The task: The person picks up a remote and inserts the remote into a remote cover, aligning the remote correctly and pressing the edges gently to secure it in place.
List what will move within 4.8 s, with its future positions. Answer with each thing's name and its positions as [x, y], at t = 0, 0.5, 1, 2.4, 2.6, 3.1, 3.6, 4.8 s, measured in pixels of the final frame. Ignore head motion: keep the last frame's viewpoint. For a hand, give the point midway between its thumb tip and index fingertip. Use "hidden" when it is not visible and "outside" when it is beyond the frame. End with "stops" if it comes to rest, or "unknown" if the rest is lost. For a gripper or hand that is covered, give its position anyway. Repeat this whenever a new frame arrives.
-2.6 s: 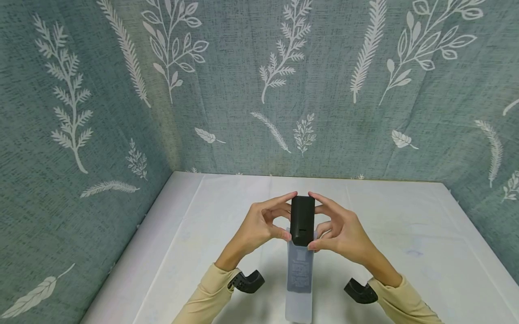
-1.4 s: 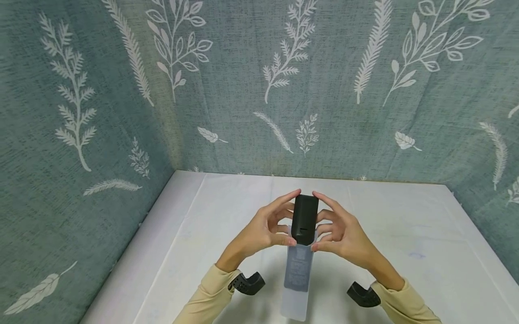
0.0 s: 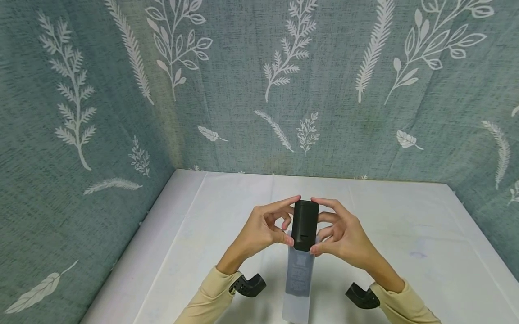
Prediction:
black remote control: [302, 248] [299, 242] [299, 241] [302, 244] [297, 249] [298, 255] [302, 251] [313, 249]
translucent silicone remote cover: [299, 279] [296, 273] [298, 270] [301, 276] [292, 280] [292, 284] [299, 278] [310, 276]
left hand: [291, 219] [291, 212] [290, 213] [292, 210] [295, 212] [300, 220] [299, 216] [297, 234]
right hand: [304, 224] [304, 221] [304, 238] [308, 241] [305, 243] [308, 234] [305, 218] [305, 212]

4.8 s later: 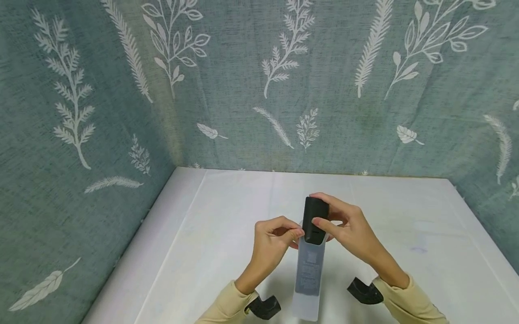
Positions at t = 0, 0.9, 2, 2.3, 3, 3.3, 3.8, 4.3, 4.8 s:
black remote control: [312, 246] [316, 243] [308, 243] [308, 242] [307, 233] [313, 233] [313, 236] [315, 246] [309, 250]
translucent silicone remote cover: [309, 273] [317, 266] [307, 265] [306, 264] [304, 252] [310, 255] [311, 260] [316, 270] [308, 272]
left hand: [296, 231] [304, 222] [303, 209] [306, 208] [299, 201] [296, 210] [294, 220] [296, 226] [294, 221]
right hand: [305, 209] [306, 207] [314, 228] [316, 219] [310, 205] [314, 199] [313, 199] [308, 207] [302, 213]

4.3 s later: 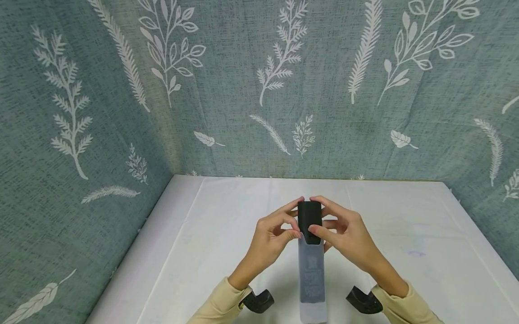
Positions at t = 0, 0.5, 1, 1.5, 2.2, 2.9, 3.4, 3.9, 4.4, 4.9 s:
black remote control: [311, 251] [306, 255] [307, 253] [304, 245] [302, 239] [303, 251] [301, 252] [306, 252] stops
translucent silicone remote cover: [312, 275] [305, 277] [306, 274] [304, 264] [298, 248] [299, 269] [300, 271] [304, 274] [307, 272] [307, 267]
left hand: [292, 232] [290, 226] [295, 230] [289, 212] [290, 209] [299, 215] [294, 216] [300, 221] [304, 227] [297, 225]
right hand: [303, 212] [298, 218] [303, 216] [308, 228] [307, 242] [311, 244] [307, 243] [310, 237] [310, 234] [316, 234]

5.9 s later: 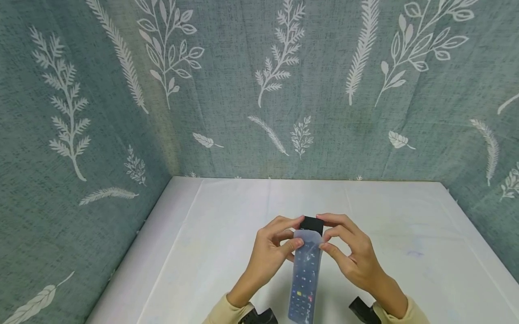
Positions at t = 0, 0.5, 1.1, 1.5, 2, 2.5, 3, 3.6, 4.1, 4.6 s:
black remote control: [307, 269] [311, 271] [313, 270] [309, 275] [308, 279] [307, 275] [305, 277] [312, 286] [313, 277] [308, 271]
translucent silicone remote cover: [306, 279] [310, 280] [313, 282] [309, 284] [309, 285] [306, 283] [305, 284] [312, 289] [313, 283] [308, 283]
left hand: [297, 228] [298, 232] [295, 241] [294, 244] [290, 240] [293, 238] [291, 238] [298, 242] [295, 238] [293, 241]
right hand: [315, 243] [318, 236] [313, 239] [312, 242] [310, 249] [312, 247] [311, 253] [319, 247] [316, 243] [314, 245]

